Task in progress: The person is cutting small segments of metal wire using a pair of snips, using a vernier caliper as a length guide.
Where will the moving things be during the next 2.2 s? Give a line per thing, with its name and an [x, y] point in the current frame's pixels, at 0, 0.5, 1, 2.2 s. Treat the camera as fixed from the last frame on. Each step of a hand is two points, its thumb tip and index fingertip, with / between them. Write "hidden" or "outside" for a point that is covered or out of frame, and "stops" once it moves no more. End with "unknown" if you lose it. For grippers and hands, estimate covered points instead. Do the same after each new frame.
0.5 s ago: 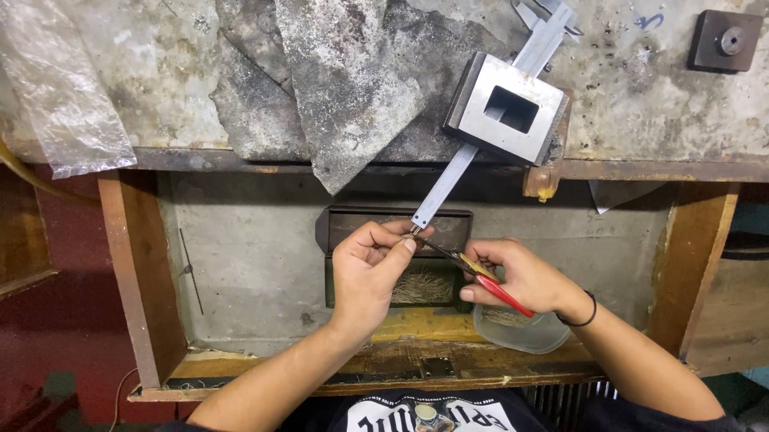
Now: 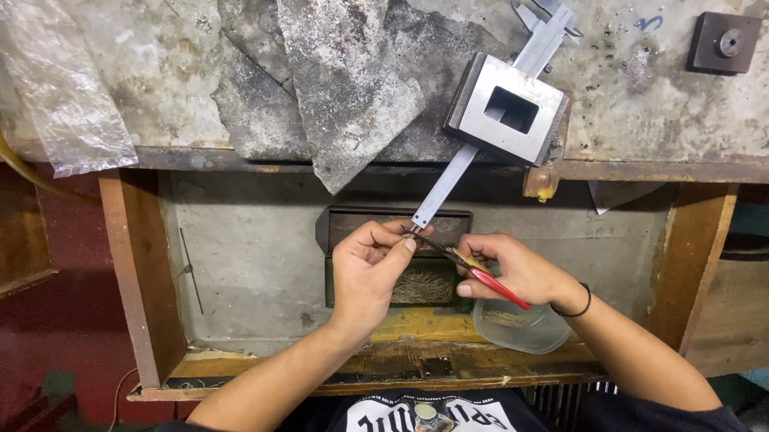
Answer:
red and yellow handled snips: [472, 268] [469, 266] [468, 280] [546, 273]
short thin metal wire: [412, 233] [411, 233] [412, 250] hidden
left hand: [414, 242]/[409, 244] [413, 241]/[408, 246] [413, 255]/[406, 262] [426, 302]/[428, 288]
right hand: [453, 291]/[462, 276] [449, 288]/[461, 276] [452, 298]/[470, 293] [526, 294]/[567, 290]

